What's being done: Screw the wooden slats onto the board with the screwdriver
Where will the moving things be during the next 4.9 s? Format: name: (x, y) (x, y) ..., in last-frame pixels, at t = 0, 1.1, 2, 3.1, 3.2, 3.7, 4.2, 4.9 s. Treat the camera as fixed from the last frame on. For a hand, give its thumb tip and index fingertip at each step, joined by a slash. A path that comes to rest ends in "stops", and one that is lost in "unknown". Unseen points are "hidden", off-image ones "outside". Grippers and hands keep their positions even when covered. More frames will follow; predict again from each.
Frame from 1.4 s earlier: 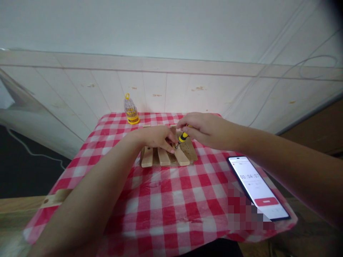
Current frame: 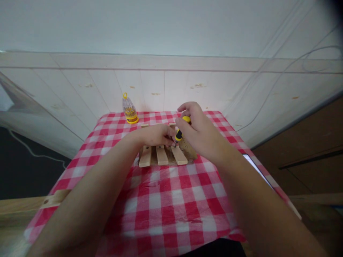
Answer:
yellow and black screwdriver: (182, 128) (185, 126) (183, 128) (183, 126) (183, 125) (182, 126) (197, 121) (188, 145)
right hand: (178, 119)/(176, 114) (181, 127)/(183, 115) (178, 129)/(178, 123) (177, 129)/(177, 125) (179, 129)/(177, 121) (179, 130)/(177, 121) (191, 121)/(190, 118) (176, 164)/(177, 147)

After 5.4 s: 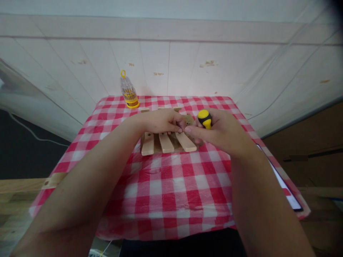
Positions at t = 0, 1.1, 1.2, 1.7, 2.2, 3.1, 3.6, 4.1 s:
yellow and black screwdriver: (206, 121) (188, 121) (189, 121) (201, 112) (196, 113) (185, 113) (187, 111) (186, 110)
right hand: (184, 131)/(195, 131) (176, 131)/(180, 130) (175, 128)/(181, 130) (198, 100)/(199, 112) (186, 106)/(193, 114) (182, 124)/(179, 121) stops

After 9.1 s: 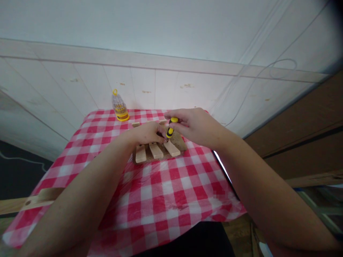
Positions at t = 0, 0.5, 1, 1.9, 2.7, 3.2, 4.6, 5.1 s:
right hand: (170, 125)/(164, 125) (169, 119)/(161, 122) (169, 125)/(158, 127) (172, 123)/(159, 113) (170, 124)/(164, 110) (171, 122)/(164, 115) (171, 126)/(162, 120) (165, 127)/(160, 122)

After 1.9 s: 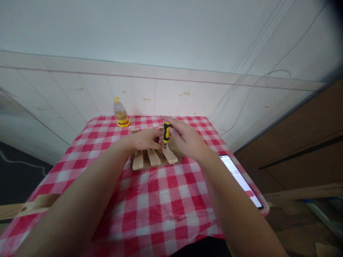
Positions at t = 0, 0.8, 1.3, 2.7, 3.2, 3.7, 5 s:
right hand: (170, 130)/(157, 120) (168, 131)/(163, 118) (169, 130)/(162, 122) (169, 133)/(161, 127) (163, 135)/(158, 129) (171, 130)/(161, 123) (168, 133)/(164, 118)

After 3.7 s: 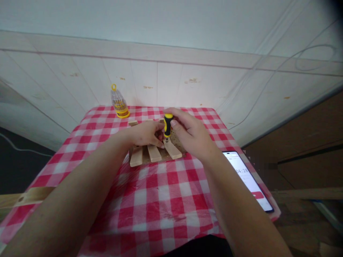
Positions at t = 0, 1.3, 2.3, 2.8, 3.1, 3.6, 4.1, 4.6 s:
yellow and black screwdriver: (168, 126) (168, 125) (186, 130) (185, 137) (184, 138) (192, 130) (191, 126) (171, 127)
left hand: (162, 146)/(164, 139) (164, 147)/(165, 139) (163, 144)/(164, 141) (172, 134)/(160, 135) (171, 122)/(151, 131) (144, 83)/(127, 101) (127, 57)/(116, 82) (34, 45)/(33, 92)
right hand: (173, 122)/(161, 114) (169, 126)/(165, 107) (184, 115)/(182, 115) (183, 121)/(180, 125) (183, 121)/(180, 126) (188, 117)/(184, 120) (196, 110)/(193, 112) (177, 115)/(182, 113)

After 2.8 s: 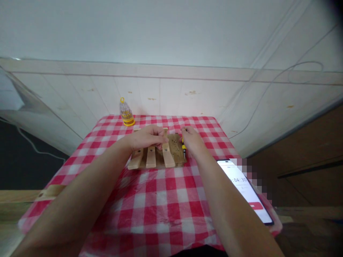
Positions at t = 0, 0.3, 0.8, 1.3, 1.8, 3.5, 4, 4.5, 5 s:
yellow and black screwdriver: (184, 145) (183, 146) (191, 138) (189, 134) (168, 135) (51, 194) (53, 178) (201, 147) (193, 145)
curved wooden slat: (48, 194) (48, 194) (48, 194) (48, 194) (48, 194) (70, 193) (63, 165) (168, 128) (179, 139)
left hand: (170, 142)/(159, 143) (168, 131)/(150, 139) (146, 99)/(131, 114) (132, 80)/(122, 99) (69, 80)/(66, 112) (28, 198)/(26, 194) (20, 158)/(31, 157) (160, 101)/(161, 105) (175, 125)/(175, 112)
right hand: (182, 129)/(180, 133) (182, 130)/(180, 134) (187, 126)/(183, 129) (193, 120)/(191, 121) (172, 126)/(178, 123) (36, 201)/(59, 192) (33, 196)/(70, 169) (203, 162)/(204, 141) (196, 151)/(193, 146)

